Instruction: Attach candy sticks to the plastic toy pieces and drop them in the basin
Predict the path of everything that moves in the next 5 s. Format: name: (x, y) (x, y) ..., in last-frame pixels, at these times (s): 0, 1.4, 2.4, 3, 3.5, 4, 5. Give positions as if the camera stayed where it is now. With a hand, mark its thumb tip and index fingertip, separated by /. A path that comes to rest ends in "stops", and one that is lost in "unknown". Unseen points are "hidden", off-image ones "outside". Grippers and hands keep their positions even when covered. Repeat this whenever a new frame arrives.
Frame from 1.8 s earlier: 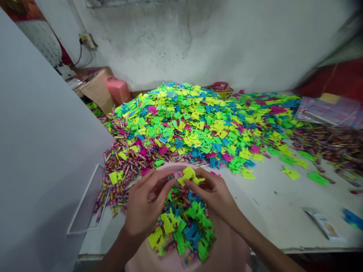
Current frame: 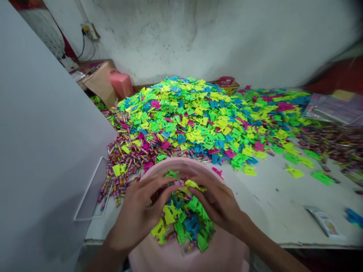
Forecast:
yellow plastic toy piece: hidden hidden hidden (213, 135) (190, 163) (181, 172) (184, 193)
candy stick: hidden hidden (133, 152) (150, 157) (169, 162) (165, 176) hidden
left hand: (175, 187)/(179, 181) (140, 170)/(142, 166) (138, 153)/(139, 155) (154, 156)/(157, 154) (175, 163)/(175, 159) (170, 177)/(172, 170) (137, 174)/(139, 173)
right hand: (192, 191)/(185, 181) (200, 139)/(201, 131) (200, 140)/(201, 137) (213, 132)/(214, 132) (182, 159)/(185, 153) (178, 176)/(175, 170) (200, 151)/(200, 147)

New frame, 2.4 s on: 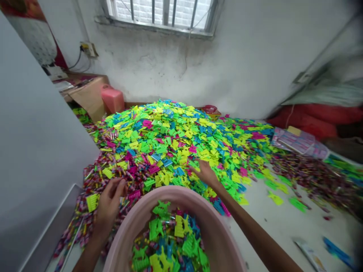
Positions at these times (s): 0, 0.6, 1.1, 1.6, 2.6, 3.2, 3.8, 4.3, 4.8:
yellow plastic toy piece: hidden (206, 162) (190, 203) (187, 227) (194, 263) stops
candy stick: (118, 180) (139, 187) (165, 199) (161, 222) hidden hidden hidden hidden hidden
blue plastic toy piece: hidden hidden hidden hidden hidden (198, 165) (185, 192) (183, 209) (183, 209)
candy stick: hidden hidden hidden hidden hidden hidden (162, 194) (169, 203) (171, 204)
left hand: (124, 181)/(125, 182) (145, 188)/(148, 183) (172, 201)/(171, 194) (168, 224)/(169, 212) (119, 208)/(122, 206) (121, 191)/(121, 192) (165, 202)/(165, 196) (170, 213)/(176, 205) (167, 220)/(178, 210)
right hand: (191, 165)/(192, 161) (204, 158)/(205, 158) (178, 194)/(180, 183) (177, 222)/(172, 212) (193, 177)/(192, 173) (198, 161)/(199, 160) (183, 195)/(186, 197) (180, 215)/(175, 207) (183, 216)/(176, 205)

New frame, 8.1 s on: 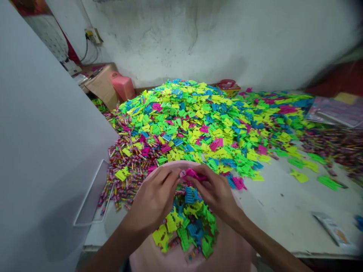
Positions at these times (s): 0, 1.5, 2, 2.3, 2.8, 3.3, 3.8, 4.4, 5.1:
pink plastic toy piece: (192, 175) (189, 183) (186, 180) (187, 183) (189, 184) (183, 194) stops
candy stick: (181, 174) (171, 177) hidden hidden hidden hidden hidden hidden hidden
green plastic toy piece: hidden hidden hidden hidden hidden hidden (214, 155) (188, 169) (191, 174)
candy stick: hidden hidden hidden hidden hidden hidden (141, 153) (168, 167) (175, 173)
left hand: (177, 182)/(186, 171) (176, 177)/(180, 173) (186, 187)/(175, 175) (189, 196)/(175, 177) (188, 193)/(178, 184) (153, 159)/(151, 159) (147, 152)/(148, 153) (176, 167)/(177, 164) (180, 174)/(183, 167)
right hand: (188, 178)/(187, 175) (183, 177)/(187, 185) (181, 173)/(185, 181) (182, 176)/(184, 182) (185, 175)/(186, 182) (208, 157)/(206, 161) (210, 150)/(213, 154) (181, 169)/(181, 167) (184, 177)/(179, 169)

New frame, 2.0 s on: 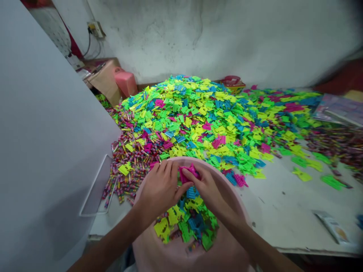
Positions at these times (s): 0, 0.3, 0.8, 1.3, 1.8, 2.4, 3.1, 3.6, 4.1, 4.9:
pink plastic toy piece: (189, 175) (189, 178) (192, 179) (186, 188) (186, 188) (186, 188) (186, 188) (186, 188) hidden hidden
green plastic toy piece: hidden hidden hidden hidden (216, 152) (190, 165) (194, 169) (191, 178) (186, 189) (186, 189)
candy stick: hidden hidden hidden hidden (143, 148) (171, 162) (178, 168) (177, 173) hidden hidden
left hand: (188, 182)/(177, 170) (191, 190)/(177, 173) (191, 188)/(180, 179) (155, 155)/(154, 155) (150, 148)/(150, 149) (179, 162)/(180, 159) (183, 169)/(186, 162) (188, 176)/(188, 176) (149, 168)/(155, 163) (149, 160)/(149, 160)
right hand: (184, 168)/(188, 176) (185, 171)/(187, 177) (188, 170)/(188, 177) (210, 153)/(208, 157) (213, 147)/(216, 151) (184, 164)/(184, 163) (187, 172)/(182, 165) (188, 177)/(179, 170) (196, 149)/(197, 147) (200, 149)/(203, 148)

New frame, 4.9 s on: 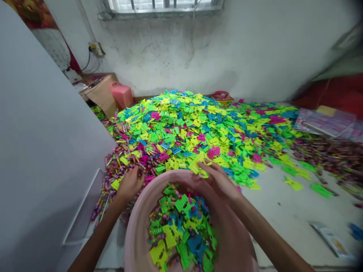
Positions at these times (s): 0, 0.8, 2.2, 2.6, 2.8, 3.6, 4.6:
yellow plastic toy piece: (200, 165) (194, 187) (188, 210) (188, 210) (188, 210) (188, 210) hidden
candy stick: (139, 171) (179, 185) hidden hidden hidden hidden hidden
yellow plastic toy piece: hidden hidden (195, 164) (196, 186) (193, 183) (193, 181) (172, 193)
candy stick: hidden hidden (140, 160) (170, 175) (176, 178) (179, 182) hidden
left hand: (145, 173)/(145, 173) (182, 189)/(184, 183) (149, 160)/(148, 160) (177, 175)/(174, 173) (180, 180)/(183, 174) (182, 187)/(184, 179) (141, 170)/(145, 171)
right hand: (197, 163)/(200, 161) (192, 190)/(185, 181) (189, 159)/(189, 162) (198, 170)/(187, 176) (200, 174)/(187, 176) (191, 187)/(185, 181) (203, 164)/(200, 163)

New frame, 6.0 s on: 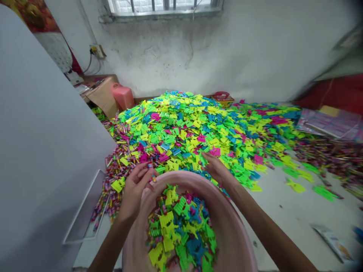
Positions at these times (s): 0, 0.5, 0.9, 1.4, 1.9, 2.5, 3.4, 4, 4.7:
green plastic toy piece: (203, 159) (186, 181) (185, 182) (186, 187) (186, 189) (185, 202) stops
candy stick: (151, 172) (168, 179) (165, 185) (169, 188) (177, 186) hidden hidden hidden hidden
blue plastic toy piece: hidden hidden hidden hidden hidden hidden (193, 168) (184, 184) (187, 194)
candy stick: hidden hidden hidden hidden hidden hidden (141, 169) (163, 183) (172, 190)
left hand: (154, 170)/(151, 166) (170, 182)/(173, 178) (171, 185)/(172, 181) (175, 189)/(178, 183) (172, 197)/(181, 187) (163, 191)/(168, 185) (147, 169)/(145, 170) (168, 181)/(165, 180) (178, 192)/(178, 192)
right hand: (201, 152)/(199, 153) (187, 176)/(181, 169) (184, 184)/(182, 177) (184, 189)/(180, 183) (186, 193)/(181, 185) (193, 178)/(189, 183) (194, 166)/(192, 163) (184, 188)/(182, 181) (187, 197)/(180, 190)

